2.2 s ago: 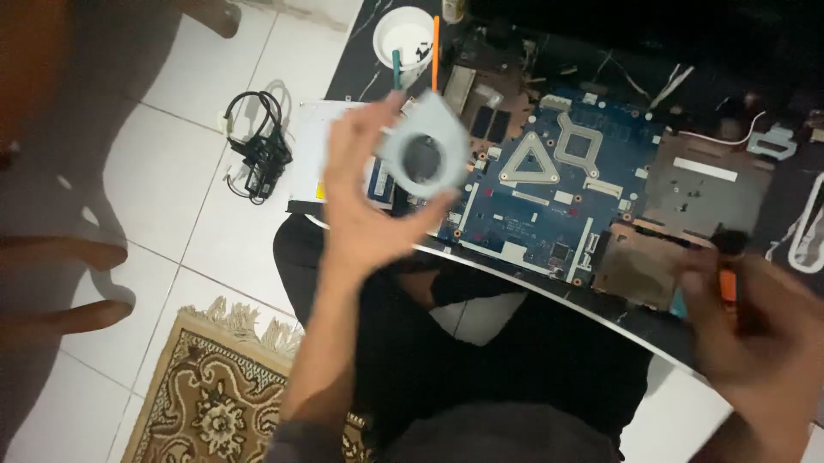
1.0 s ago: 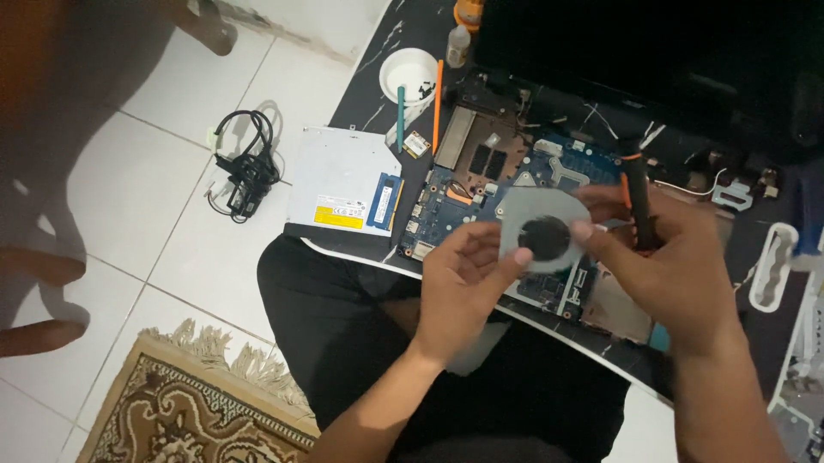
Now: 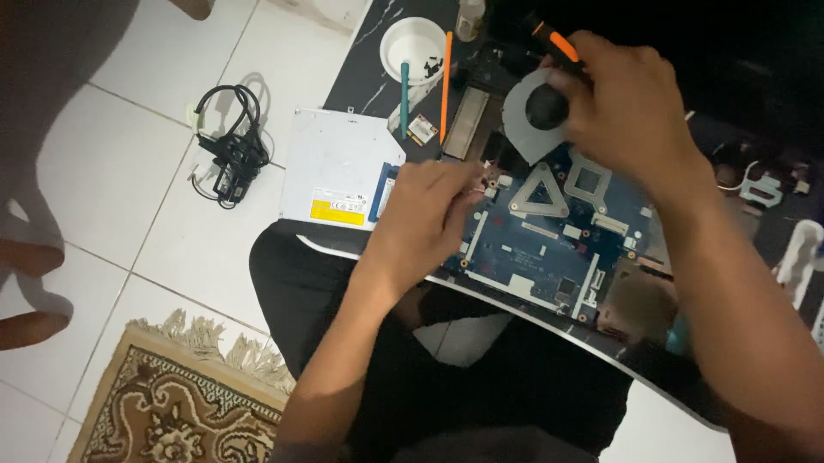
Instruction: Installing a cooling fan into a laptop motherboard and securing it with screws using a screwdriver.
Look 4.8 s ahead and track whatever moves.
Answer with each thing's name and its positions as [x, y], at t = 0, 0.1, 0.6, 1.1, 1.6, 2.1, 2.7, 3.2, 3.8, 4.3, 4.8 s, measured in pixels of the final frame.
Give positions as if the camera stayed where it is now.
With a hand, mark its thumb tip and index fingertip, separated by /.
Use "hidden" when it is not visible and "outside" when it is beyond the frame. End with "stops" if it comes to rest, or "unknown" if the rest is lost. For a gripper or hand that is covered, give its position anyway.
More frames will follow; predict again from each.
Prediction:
silver laptop cooling fan: [539, 113] [541, 115] [539, 123] [511, 102] [520, 107] [524, 126] [509, 129] [507, 134] stops
orange and black screwdriver: [566, 51] [571, 53] [587, 59] [584, 108] [591, 118] [572, 168] [572, 135] [558, 137] [550, 132] [542, 138] [597, 125]
left hand: [475, 191]/[485, 176] [473, 192]/[486, 167] [496, 123]/[498, 98] [488, 126]/[482, 110] [499, 131]/[494, 93] [515, 160]/[520, 92] [500, 137]/[484, 80] [477, 170]/[492, 106] [474, 162]/[483, 143] [471, 156]/[472, 159] [465, 165]/[485, 145]
right hand: [552, 80]/[549, 71] [558, 81]/[555, 74] [565, 90]/[549, 79] [529, 153]/[560, 67] [554, 145]/[550, 86] [581, 120]/[546, 112] [528, 175]/[554, 101] [524, 173]/[550, 107] [519, 169]/[553, 109] [515, 173]/[535, 109] [580, 139]/[583, 118]

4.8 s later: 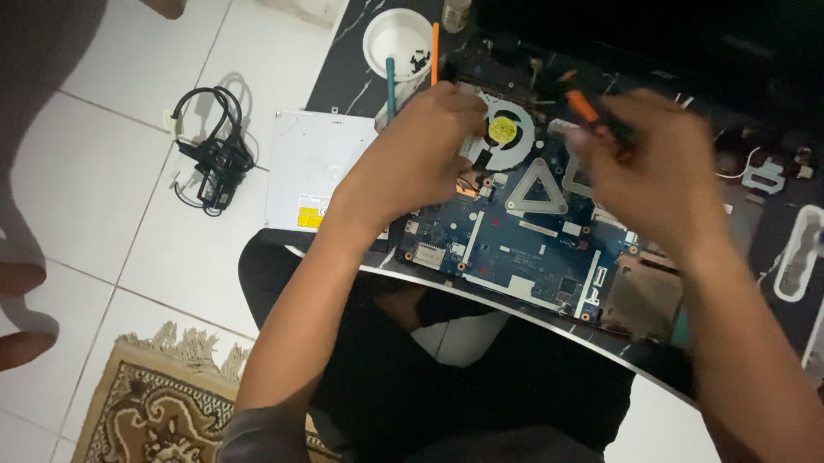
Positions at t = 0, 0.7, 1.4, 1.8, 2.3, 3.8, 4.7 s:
orange and black screwdriver: [596, 118] outside outside outside outside outside [771, 241]
tiny screw: hidden hidden hidden hidden hidden [669, 234] [608, 210]
left hand: [459, 165]/[478, 144] [474, 150]/[503, 134] [505, 140]/[528, 111] [502, 144]/[510, 121] [514, 157]/[519, 120] [652, 234]/[664, 214] [590, 218]/[607, 193]
right hand: [579, 135]/[580, 112] outside outside outside outside/[817, 232] outside [761, 229]/[757, 237]

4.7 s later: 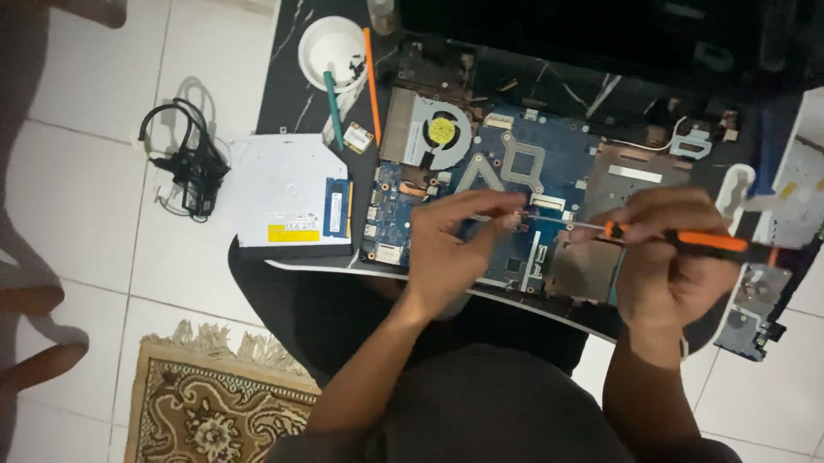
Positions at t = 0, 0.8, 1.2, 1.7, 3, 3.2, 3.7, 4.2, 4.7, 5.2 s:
orange and black screwdriver: [650, 234] [481, 153] [515, 159] [568, 184] [534, 195] [503, 182] [471, 165] [469, 163] [442, 171] [449, 179]
tiny screw: [524, 213] [459, 190] [426, 177] [442, 188] [445, 190] [435, 179] [431, 174] [422, 180] hidden hidden
left hand: [511, 219]/[521, 200] [429, 172]/[446, 144] [428, 177]/[428, 148] [436, 190]/[431, 169] [437, 189]/[444, 171] [424, 177]/[431, 156] [429, 180]/[433, 145] [412, 193]/[410, 156] [425, 184]/[433, 168] [426, 176]/[435, 172]
right hand: [645, 223]/[638, 233] [453, 167]/[449, 160] [508, 170]/[493, 162] [575, 193]/[549, 178] [502, 198]/[491, 200] [475, 184]/[464, 189] [449, 172]/[443, 170] [446, 172]/[441, 172] [396, 199]/[440, 171] [404, 208]/[453, 164]

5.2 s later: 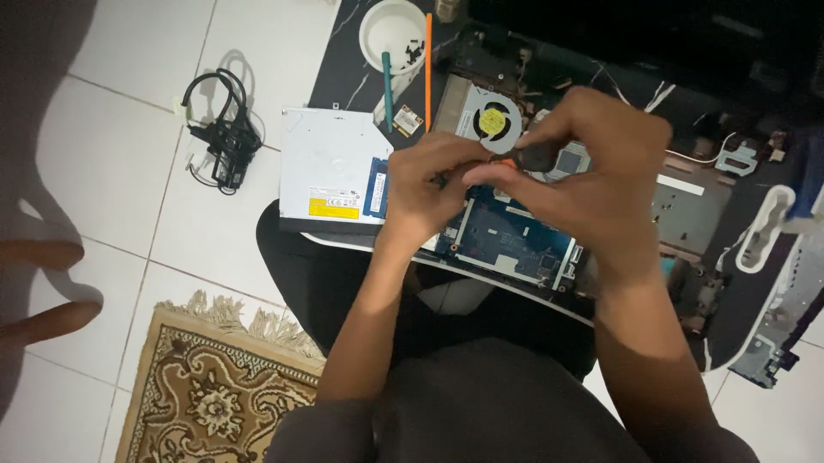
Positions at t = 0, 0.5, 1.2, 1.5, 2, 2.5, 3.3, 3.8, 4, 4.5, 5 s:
orange and black screwdriver: [518, 159] [514, 155] [511, 150] [506, 150] [515, 151] [526, 159] [517, 142] [547, 136] [587, 143] [815, 239] outside
left hand: [480, 161]/[490, 158] [476, 163]/[490, 162] [468, 157]/[487, 161] [457, 153]/[489, 152] [472, 155]/[492, 151] [467, 192]/[479, 140] [471, 190]/[474, 132] [473, 189]/[474, 134] [476, 191]/[476, 138] [627, 210]/[646, 187] [643, 195]/[673, 196]
right hand: [469, 184]/[521, 146] [466, 174]/[514, 131] [469, 155]/[511, 136] [501, 159]/[501, 138] [469, 161]/[526, 140] [482, 162]/[530, 153] [501, 145]/[511, 131] [536, 141]/[545, 123] [608, 143]/[606, 126] outside outside

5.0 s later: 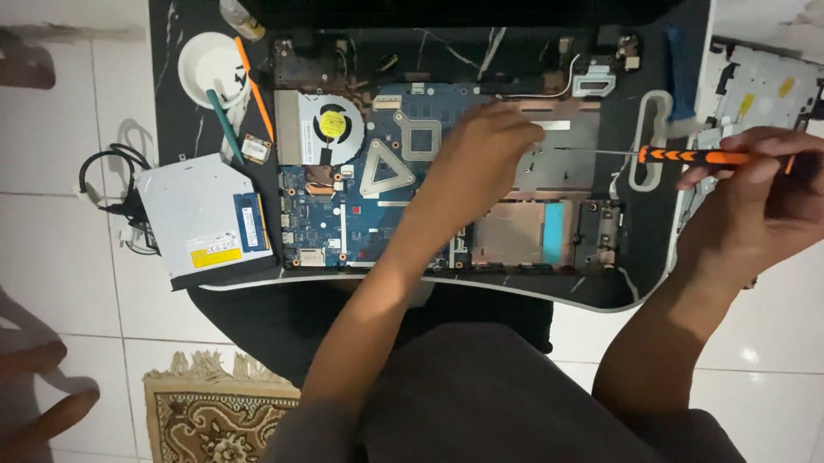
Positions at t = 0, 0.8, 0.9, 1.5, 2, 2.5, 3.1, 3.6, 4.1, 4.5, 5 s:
orange and black screwdriver: [702, 157] [711, 173] [695, 172] [661, 182] [662, 187] [678, 196] [697, 228] [694, 233] [677, 240] [705, 210] [694, 208]
tiny screw: hidden hidden hidden hidden hidden [507, 159] [529, 188] [525, 192] [504, 191] [504, 174] [486, 175]
left hand: [512, 149]/[539, 141] [514, 171]/[531, 158] [518, 179]/[528, 171] [511, 182]/[522, 154] [507, 171]/[526, 169] [501, 164]/[504, 152] [509, 198]/[521, 180] [512, 201]/[521, 185] [490, 200]/[498, 182] [470, 194]/[480, 178] [450, 203]/[452, 184]
right hand: [763, 160]/[761, 151] [765, 179]/[767, 171] [747, 177]/[744, 171] [700, 189]/[702, 182] [712, 193]/[713, 187] [738, 206]/[735, 200] [785, 239]/[771, 233] [772, 248]/[767, 241] [750, 257]/[743, 257] [822, 221]/[757, 223] [812, 214]/[761, 252]

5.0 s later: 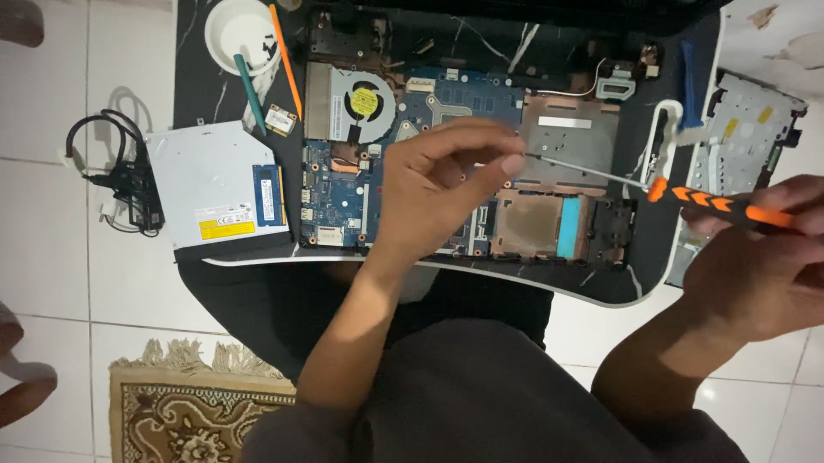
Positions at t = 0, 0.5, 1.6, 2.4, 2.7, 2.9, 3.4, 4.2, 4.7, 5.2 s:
orange and black screwdriver: [711, 202] [729, 184] [736, 186] [694, 176] [681, 177] [677, 175] [678, 178] [705, 208] [665, 195] [683, 177]
tiny screw: [527, 154] [563, 146] [609, 144] [582, 142] [569, 143] [568, 142] [567, 145] hidden hidden hidden
left hand: [512, 168]/[517, 149] [527, 166]/[537, 149] [519, 131]/[543, 128] [523, 148]/[554, 137] [510, 153]/[549, 138] [514, 152]/[550, 136] [509, 162]/[542, 149] [422, 189]/[422, 184] [314, 227]/[318, 195] [341, 198]/[346, 187]
right hand: [822, 208]/[772, 243] [820, 188]/[785, 191] [800, 194]/[787, 203] [738, 179]/[736, 183] [718, 177]/[715, 186] [713, 177]/[715, 184] [719, 181]/[720, 185] [783, 204]/[759, 201] [719, 206]/[702, 182] [727, 202]/[708, 212]

